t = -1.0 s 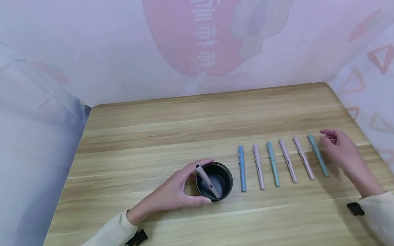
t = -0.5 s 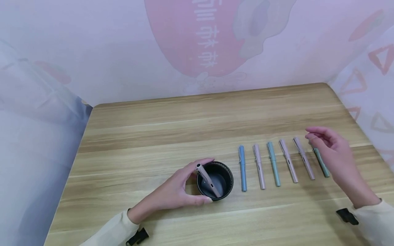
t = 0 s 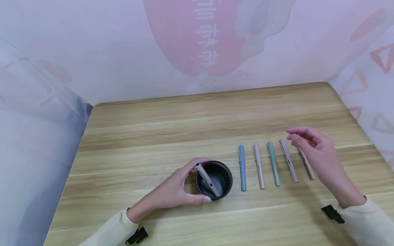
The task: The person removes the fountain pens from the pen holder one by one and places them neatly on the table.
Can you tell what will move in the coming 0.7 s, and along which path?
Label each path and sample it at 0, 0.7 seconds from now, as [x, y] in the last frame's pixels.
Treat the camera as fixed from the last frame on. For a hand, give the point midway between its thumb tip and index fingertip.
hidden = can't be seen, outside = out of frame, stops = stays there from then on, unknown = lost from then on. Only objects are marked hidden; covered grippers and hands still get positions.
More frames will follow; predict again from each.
right hand: [280, 135] [259, 138]

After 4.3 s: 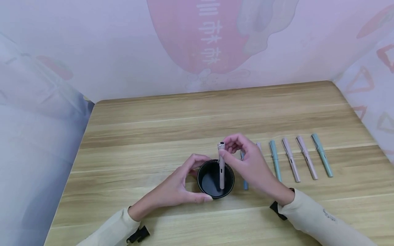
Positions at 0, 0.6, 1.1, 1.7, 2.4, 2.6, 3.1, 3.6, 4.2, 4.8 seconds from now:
pale pink fountain pen: [222, 166] [229, 161] [240, 152] [260, 149] [278, 145] [282, 145] [293, 147] [306, 148] [318, 150] [331, 150]
right hand: [214, 148] [226, 140] [238, 129] [255, 124] [271, 122] [274, 122] [284, 122] [297, 124] [306, 125] [315, 126]

